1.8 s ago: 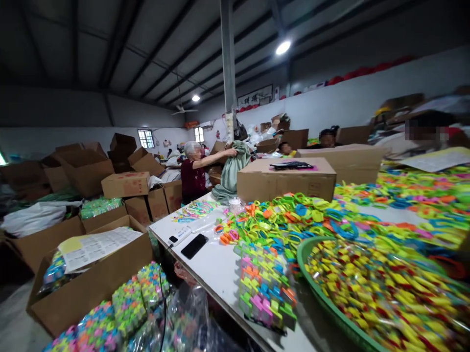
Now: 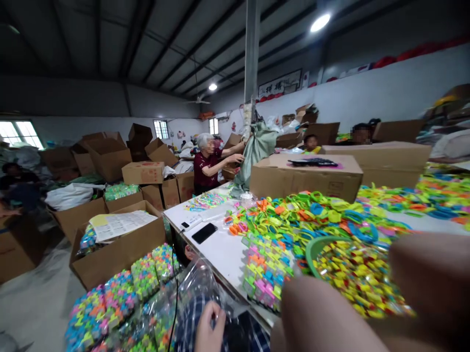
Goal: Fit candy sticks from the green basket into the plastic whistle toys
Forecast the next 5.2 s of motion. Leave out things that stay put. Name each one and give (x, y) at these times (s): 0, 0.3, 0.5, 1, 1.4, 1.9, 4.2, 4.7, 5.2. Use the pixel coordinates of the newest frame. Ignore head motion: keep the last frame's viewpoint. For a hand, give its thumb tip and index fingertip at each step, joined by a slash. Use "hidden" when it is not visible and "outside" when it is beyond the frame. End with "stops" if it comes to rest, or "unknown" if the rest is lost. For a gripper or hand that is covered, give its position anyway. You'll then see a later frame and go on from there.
clear plastic bag: hidden hidden hidden (216, 235) (231, 231) (230, 244) (228, 227) (228, 224) (235, 230)

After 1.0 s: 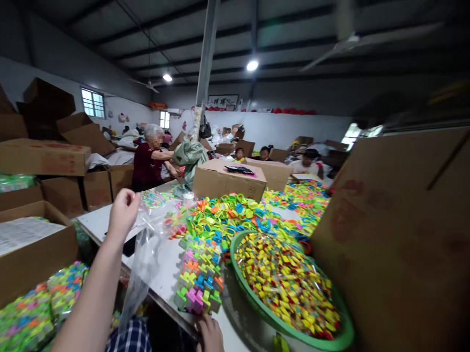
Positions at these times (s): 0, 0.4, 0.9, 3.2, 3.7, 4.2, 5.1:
clear plastic bag: (145, 252) (166, 242) (164, 255) (162, 240) (163, 235) (169, 243) (129, 235)
left hand: (141, 195)/(135, 201) (161, 227)/(158, 230) (151, 252)/(147, 256) (141, 284)/(133, 293) (130, 287)/(145, 291) (139, 291)/(145, 334) (128, 224)/(103, 209)

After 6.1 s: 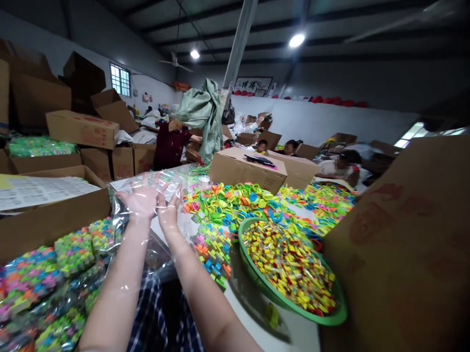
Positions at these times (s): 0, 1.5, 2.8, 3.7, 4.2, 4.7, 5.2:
clear plastic bag: (147, 210) (167, 229) (176, 229) (178, 239) (174, 237) (168, 230) (170, 223)
pack of colorful plastic toys: (214, 251) (214, 251) (216, 270) (207, 290) (200, 304) (191, 303) (196, 272)
right hand: (162, 192)/(180, 183) (144, 270)/(140, 259) (207, 307)/(206, 302) unknown

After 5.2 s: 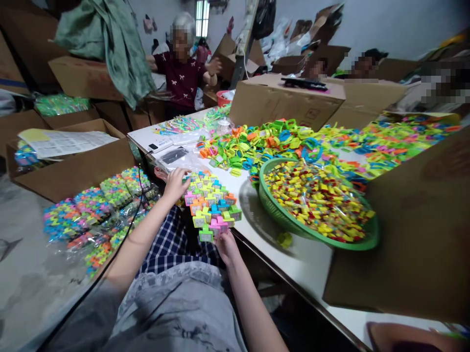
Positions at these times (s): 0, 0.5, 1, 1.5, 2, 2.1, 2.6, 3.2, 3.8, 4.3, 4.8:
clear plastic bag: (184, 162) (181, 165) (186, 165) (206, 174) (196, 171) (193, 167) (191, 162) (194, 157) (192, 162) (189, 163) (183, 163)
pack of colorful plastic toys: (211, 203) (213, 198) (226, 199) (239, 204) (228, 205) (225, 204) (222, 196) (222, 192) (224, 188) (222, 184) (214, 181)
left hand: (189, 179)/(192, 175) (184, 190)/(177, 183) (188, 188)/(181, 179) (206, 198)/(206, 186) (197, 188)/(194, 187) (195, 184)/(194, 180) (191, 181)/(194, 174) (200, 175)/(199, 173) (197, 189)/(192, 187) (195, 193)/(195, 195) (185, 178)/(188, 183)
right hand: (215, 233)/(216, 225) (216, 225)/(216, 219) (226, 226)/(226, 222) (231, 235)/(233, 226) (223, 234)/(224, 228) (221, 232)/(223, 227) (220, 227)/(223, 222) (222, 221)/(224, 215) (222, 214)/(223, 210) (223, 211)/(221, 206) (217, 207)/(216, 203)

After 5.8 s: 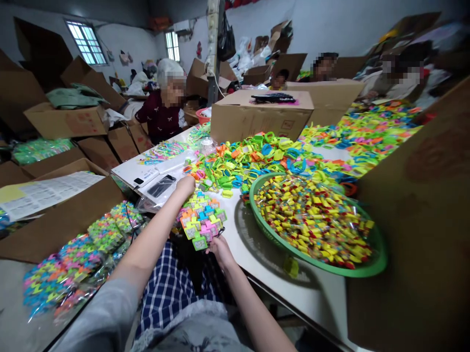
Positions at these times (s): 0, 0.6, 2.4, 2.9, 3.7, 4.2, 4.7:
clear plastic bag: (167, 188) (192, 184) hidden hidden (195, 186) (195, 186) (192, 181)
pack of colorful plastic toys: (202, 218) (209, 229) (208, 209) (207, 207) (210, 207) (207, 210) (205, 207)
left hand: (194, 188)/(195, 189) (225, 202)/(224, 203) unknown
right hand: (210, 241)/(210, 236) (212, 254)/(213, 244) (202, 233)/(204, 228) (202, 233)/(205, 226) (208, 236)/(211, 228) (206, 238)/(211, 228) (202, 232)/(203, 231)

